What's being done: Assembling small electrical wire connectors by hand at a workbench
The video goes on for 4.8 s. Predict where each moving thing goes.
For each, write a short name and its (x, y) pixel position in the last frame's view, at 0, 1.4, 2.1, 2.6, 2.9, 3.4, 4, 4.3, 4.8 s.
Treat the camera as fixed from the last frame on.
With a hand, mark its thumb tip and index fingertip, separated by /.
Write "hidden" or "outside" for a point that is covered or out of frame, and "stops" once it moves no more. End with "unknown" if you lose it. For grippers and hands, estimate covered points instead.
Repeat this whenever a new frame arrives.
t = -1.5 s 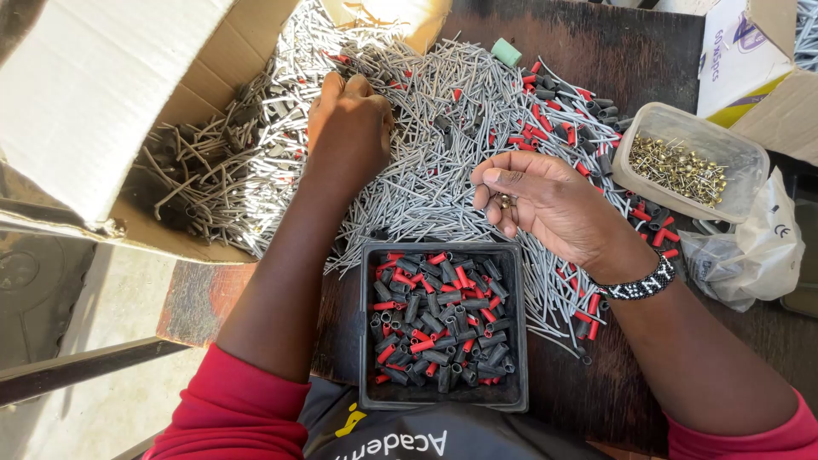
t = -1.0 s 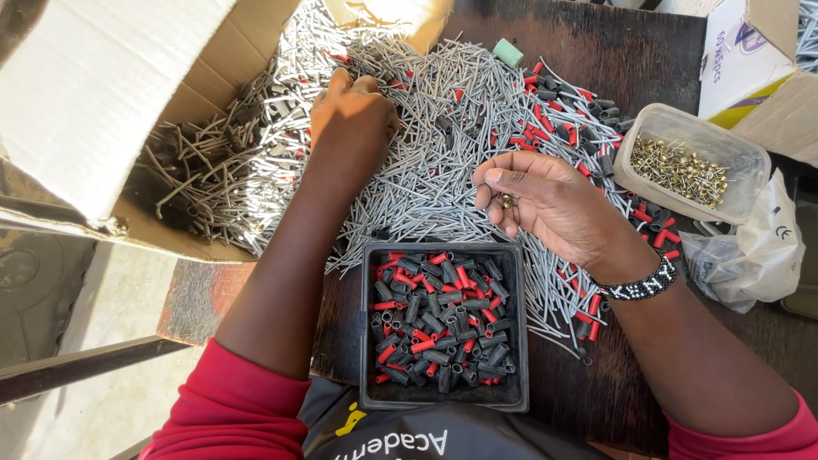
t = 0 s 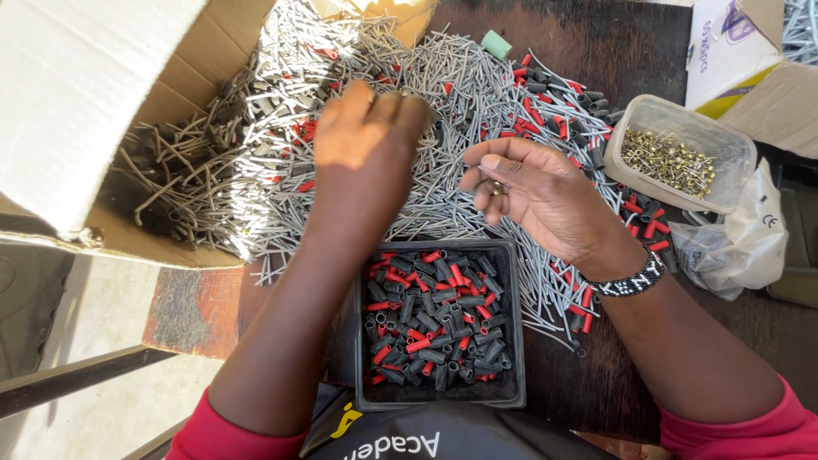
bunch of small brass pins: (496, 189) (512, 180) (528, 164) (526, 168) (526, 169) (524, 170) (512, 174) stops
left hand: (402, 133)/(416, 120) (467, 161)/(471, 117) (408, 182)/(412, 166) (375, 110)/(381, 111) (367, 112)/(367, 116) (356, 118)/(361, 106) (489, 151)/(485, 154) (451, 119)/(460, 118) (327, 108)/(333, 104)
right hand: (487, 164)/(466, 162) (493, 158)/(488, 152) (526, 149)/(504, 132) (517, 150)/(502, 141) (517, 150)/(503, 143) (516, 152)/(503, 145) (515, 136)/(491, 139) (514, 140)/(491, 149) (508, 148)/(492, 149)

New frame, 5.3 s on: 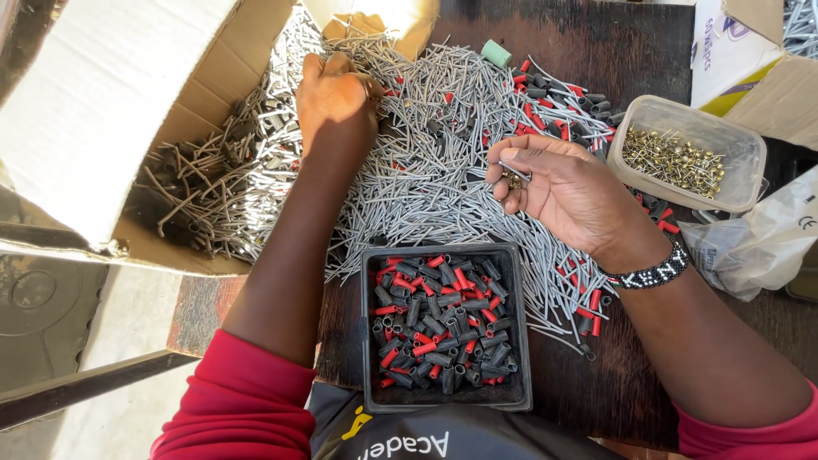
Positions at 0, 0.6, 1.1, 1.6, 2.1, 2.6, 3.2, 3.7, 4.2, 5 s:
left hand: (374, 102)/(380, 96) (369, 113)/(377, 117) (386, 99)/(377, 88) (391, 109)/(396, 112) (468, 172)/(476, 167) (348, 113)/(344, 100) (330, 96)/(336, 91) (350, 122)/(342, 106) (348, 127)/(346, 112) (350, 131)/(351, 112)
right hand: (506, 156)/(492, 156) (507, 157)/(494, 158) (510, 157)/(497, 156) (505, 157)/(491, 157) (499, 156)/(478, 161) (497, 165)/(482, 169) stops

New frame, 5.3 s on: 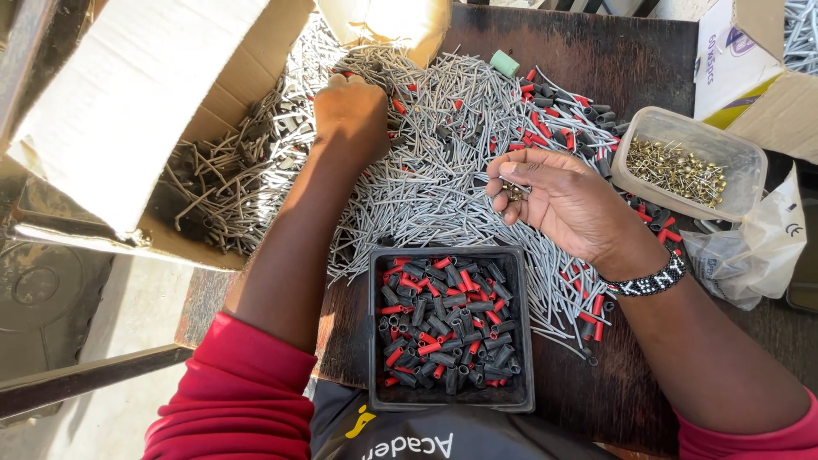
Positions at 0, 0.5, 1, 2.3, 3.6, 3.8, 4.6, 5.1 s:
bunch of small brass pins: (514, 193) (509, 193) (509, 194) (720, 123) hidden hidden hidden hidden
left hand: (376, 131)/(364, 120) (415, 131)/(418, 134) (477, 173)/(471, 166) (394, 208)/(389, 177) (380, 205)/(394, 183) (374, 202)/(389, 184) (393, 185)/(403, 176) (398, 170)/(406, 168)
right hand: (506, 171)/(491, 173) (500, 170)/(486, 171) (508, 161)/(484, 163) (720, 110)/(700, 100) (750, 67)/(721, 78) (549, 171)/(544, 172) (542, 211)/(551, 213) (553, 180)/(542, 182)

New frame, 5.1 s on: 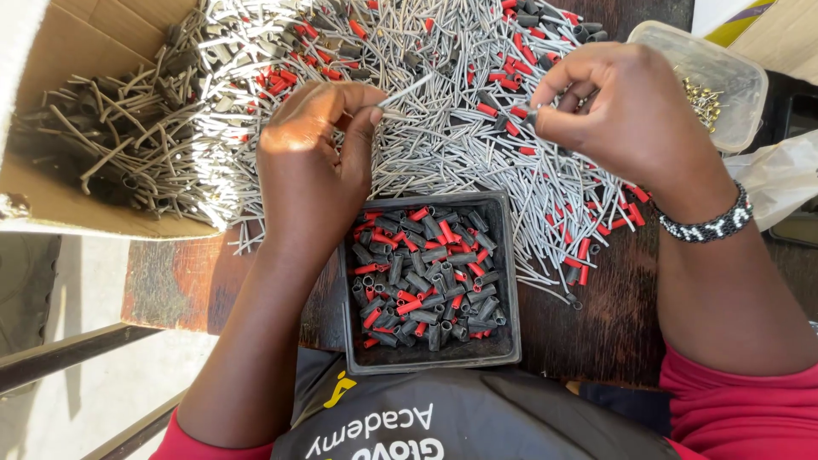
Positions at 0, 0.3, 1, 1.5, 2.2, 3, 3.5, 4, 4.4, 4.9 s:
bunch of short grey wires: (404, 92) (435, 90) (504, 144) (575, 85) (532, 147) (549, 88) (568, 103) (524, 116) (512, 127) (500, 139)
left hand: (368, 108)/(377, 105) (408, 111)/(415, 108) (475, 127)/(498, 117) (462, 148)/(458, 115) (437, 167)/(446, 155) (438, 166)/(454, 140) (440, 166)/(444, 130) (436, 156)/(443, 154) (435, 158)/(437, 165) (435, 158)/(437, 167)
right hand: (551, 115)/(538, 118) (546, 93)/(538, 91) (512, 96)/(474, 132) (544, 101)/(533, 90) (542, 164)/(558, 167) (554, 62)/(536, 80) (570, 40)/(585, 92) (507, 95)/(486, 94) (485, 160)/(493, 126) (482, 163)/(484, 131)

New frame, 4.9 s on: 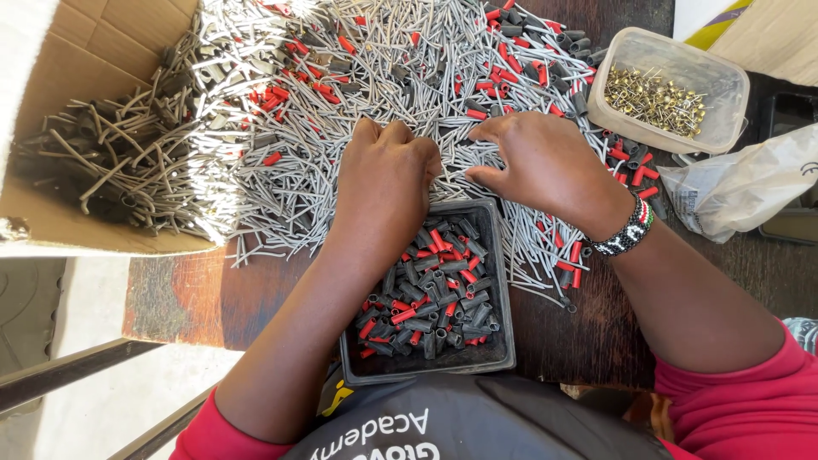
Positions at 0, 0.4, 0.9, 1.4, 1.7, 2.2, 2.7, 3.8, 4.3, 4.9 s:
bunch of short grey wires: (490, 147) (483, 155) (495, 132) (483, 104) (483, 111) outside outside hidden hidden hidden
left hand: (427, 167)/(429, 176) (429, 165)/(431, 176) (425, 163)/(427, 167) (442, 131)/(440, 125) (460, 131)/(454, 123) (435, 176)/(431, 144) (432, 182)/(437, 166) (407, 181)/(411, 163) (407, 174)/(411, 161) (408, 170)/(408, 160)
right hand: (473, 170)/(474, 139) (472, 181)/(472, 152) (478, 144)/(482, 138) (478, 106)/(478, 116) (468, 110)/(477, 131) outside outside (522, 164)/(527, 172) (491, 194)/(487, 163) (508, 158)/(507, 155)

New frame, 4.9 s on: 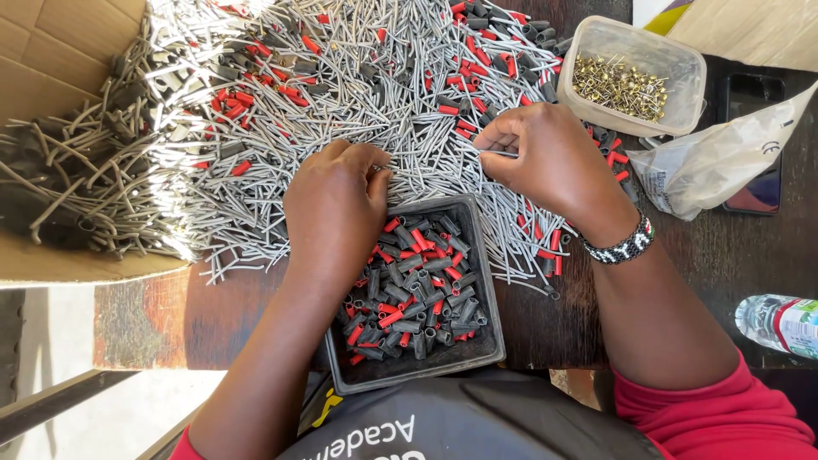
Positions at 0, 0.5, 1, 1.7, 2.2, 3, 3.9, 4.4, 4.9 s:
bunch of short grey wires: (498, 153) (456, 131) (406, 137) (279, 80) (339, 128) (350, 139) (373, 158) (358, 150) (279, 100)
left hand: (384, 176)/(384, 166) (443, 136)/(451, 109) (397, 111)/(418, 103) (320, 96)/(310, 116) (357, 143)/(340, 131) (377, 172)/(357, 137) (399, 193)/(379, 151) (370, 154)/(375, 138) (310, 95)/(304, 95)
right hand: (483, 157)/(482, 154) (457, 123)/(457, 106) (494, 87)/(490, 87) (446, 169)/(461, 160) (458, 155)/(450, 140) (448, 185)/(445, 192) (486, 164)/(481, 167) (466, 123)/(470, 119) (475, 152)/(477, 143)

